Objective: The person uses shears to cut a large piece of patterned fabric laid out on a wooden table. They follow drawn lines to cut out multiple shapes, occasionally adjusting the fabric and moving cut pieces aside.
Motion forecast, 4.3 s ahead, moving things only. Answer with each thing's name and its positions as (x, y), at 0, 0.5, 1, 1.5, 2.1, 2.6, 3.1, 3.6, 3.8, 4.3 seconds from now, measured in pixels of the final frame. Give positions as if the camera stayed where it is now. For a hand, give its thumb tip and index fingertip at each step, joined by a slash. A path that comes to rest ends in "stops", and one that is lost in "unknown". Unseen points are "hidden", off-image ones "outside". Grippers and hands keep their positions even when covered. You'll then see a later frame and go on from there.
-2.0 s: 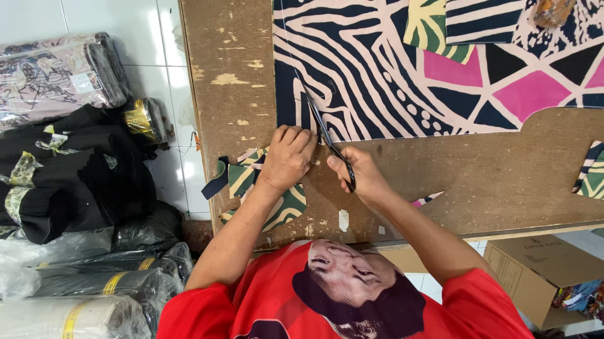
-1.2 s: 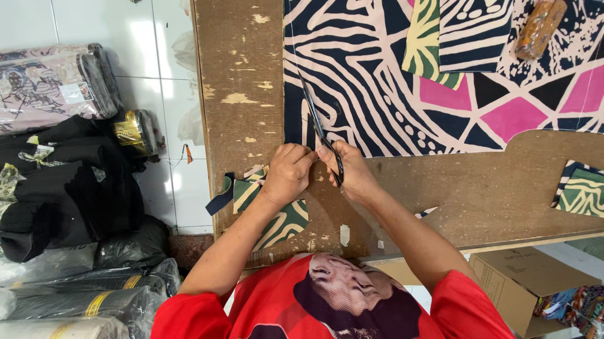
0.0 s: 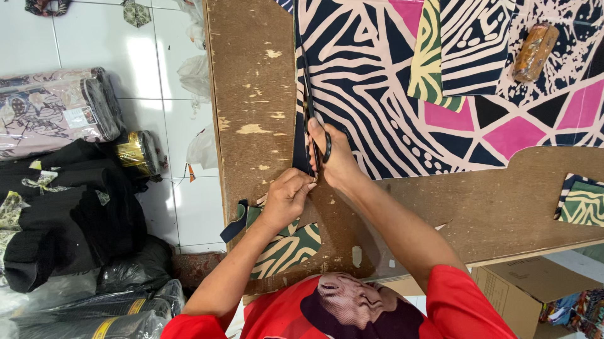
black shears: (309, 108) (304, 77) (302, 60) (300, 47) (359, 216) (428, 261) (458, 264) (364, 266) (379, 255) (291, 248)
long navy striped fabric strip: (301, 151) (302, 155) (303, 154) (306, 154) (248, 120) (264, 141) stops
green and yellow fabric scraps: (281, 245) (281, 245) (281, 245) (281, 245) (281, 245) (300, 225) (315, 236) (307, 236) stops
small pointed pink fabric scrap: (440, 227) (440, 227) (440, 227) (440, 227) (440, 227) (440, 227) (440, 227) (355, 242) (355, 234) (355, 234)
left hand: (312, 184)/(312, 182) (311, 185)/(313, 182) (312, 186)/(315, 182) (310, 188)/(315, 185) (240, 188)/(239, 182) (295, 254)/(285, 234) (308, 278)/(307, 264) (280, 325)/(281, 317) (222, 334)/(216, 324) (115, 318)/(115, 307)
right hand: (312, 122)/(312, 141) (307, 98)/(305, 120) (305, 71)/(302, 98) (301, 53)/(302, 80) (359, 234)/(366, 239) (418, 279)/(418, 282) (441, 281)/(447, 285) (360, 286)/(371, 294) (367, 273)/(372, 274) (284, 265)/(285, 265)

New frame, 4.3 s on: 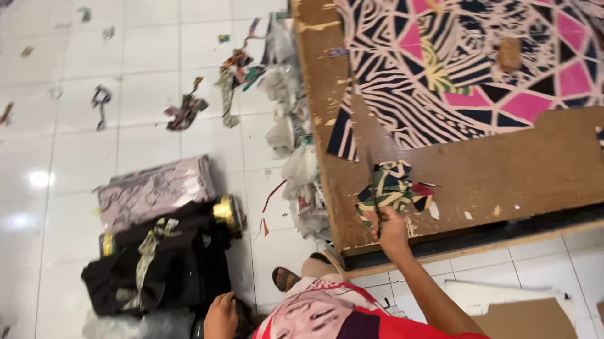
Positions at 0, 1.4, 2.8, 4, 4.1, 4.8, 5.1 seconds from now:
black shears: (375, 198) (359, 78) (351, 64) (347, 42) (347, 42) (346, 39) (346, 31)
left hand: (234, 297)/(234, 289) (294, 57)/(297, 54) (341, 37)/(349, 32) (339, 35)/(346, 30) (340, 29)/(345, 25) (342, 13)/outside (342, 13)/outside
right hand: (372, 213)/(373, 216) (363, 86)/(361, 102) (351, 66)/(353, 80) (344, 42)/(345, 56) (344, 42)/(345, 56) (341, 39)/(342, 52) (340, 33)/(342, 45)

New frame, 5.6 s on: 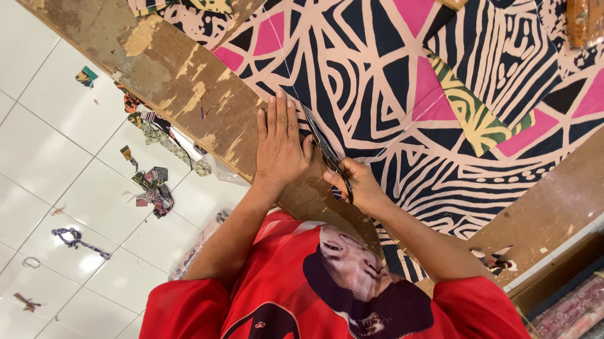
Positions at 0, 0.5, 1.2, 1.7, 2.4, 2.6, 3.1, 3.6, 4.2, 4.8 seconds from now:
black shears: (325, 149) (318, 138) (310, 129) (305, 117) (295, 86) (294, 82) (295, 74) (317, 105) (422, 215) (478, 282)
long navy striped fabric strip: (394, 254) (394, 254) (394, 254) (394, 254) (394, 254) (394, 254) (394, 254) (306, 130) (314, 143) (318, 173)
bunch of mixed patterned scraps: (189, 17) (189, 17) (189, 17) (189, 17) (189, 17) (189, 17) (189, 17) (189, 17) (224, 48) (345, 182)
left hand: (310, 137)/(288, 101) (305, 135)/(286, 100) (284, 91)/(262, 54) (284, 92)/(261, 55) (284, 93)/(260, 54) (284, 93)/(260, 55) (283, 92)/(260, 56) (257, 79)/(256, 72) (231, 79)/(235, 59) (346, 214)/(359, 198)
right hand: (326, 173)/(334, 180) (318, 161)/(328, 172) (308, 149)/(316, 161) (305, 133)/(312, 148) (295, 104)/(303, 120) (296, 102)/(304, 119) (295, 87)/(305, 104) (320, 132)/(334, 141) (409, 233)/(407, 239) (455, 286)/(459, 296)

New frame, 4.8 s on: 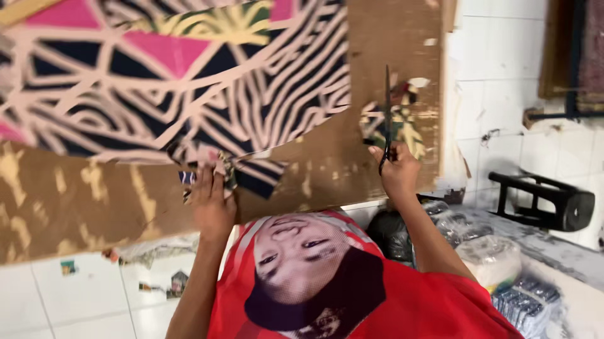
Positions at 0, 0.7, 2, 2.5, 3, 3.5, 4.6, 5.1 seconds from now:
black shears: (388, 127) (416, 158) outside outside hidden hidden outside outside
long navy striped fabric strip: (236, 172) (351, 123) hidden hidden hidden hidden hidden hidden
green and yellow fabric scraps: (392, 127) (392, 143) (356, 135) (356, 135) (356, 135) (356, 135) hidden hidden
bunch of mixed patterned scraps: (206, 168) (367, 118) hidden hidden hidden hidden hidden hidden
left hand: (233, 188)/(222, 168) (382, 154)/(380, 120) outside outside outside unknown
right hand: (374, 149)/(389, 152) (419, 174)/(426, 168) outside outside outside outside outside outside

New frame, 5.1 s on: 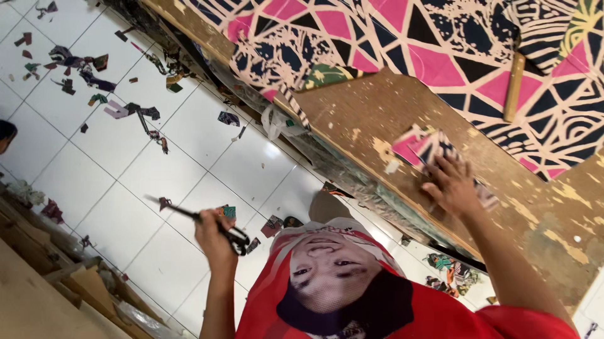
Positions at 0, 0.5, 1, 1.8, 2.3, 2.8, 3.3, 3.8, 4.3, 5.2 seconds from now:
black shears: (201, 219) (207, 95) (225, 11) (366, 58) (413, 143) (410, 116) (408, 116) (407, 117) (412, 112) (431, 98)
left hand: (203, 213)/(218, 215) (213, 91)/(225, 102) (231, 12)/(238, 31) (376, 59)/(382, 83) (400, 95)/(396, 95) (418, 71)/(423, 63) stops
right hand: (423, 182)/(428, 161) (331, 96)/(343, 72) (312, 83)/(330, 66) (352, 103)/(366, 90) (406, 157)/(405, 163) (409, 125)/(403, 137) (404, 122)/(401, 132) (403, 122)/(399, 134) (409, 120)/(407, 133) (436, 106)/(435, 122)

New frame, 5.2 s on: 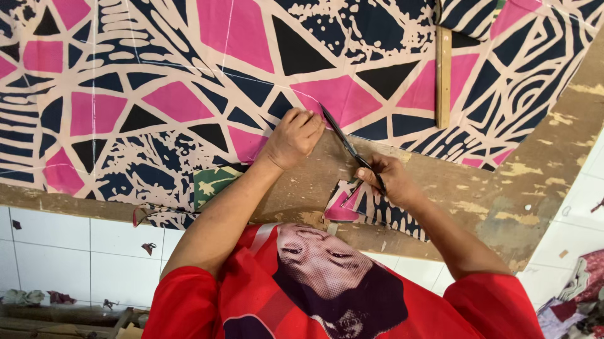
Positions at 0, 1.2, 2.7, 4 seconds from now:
black shears: (351, 149) (351, 109) (274, 83) (202, 70)
left hand: (319, 129)/(322, 121) (315, 131)/(318, 122) (315, 136)/(315, 128) (320, 136)/(318, 134)
right hand: (358, 172)/(364, 175) (361, 128)/(378, 123) (288, 102)/(305, 96) (217, 88)/(239, 81)

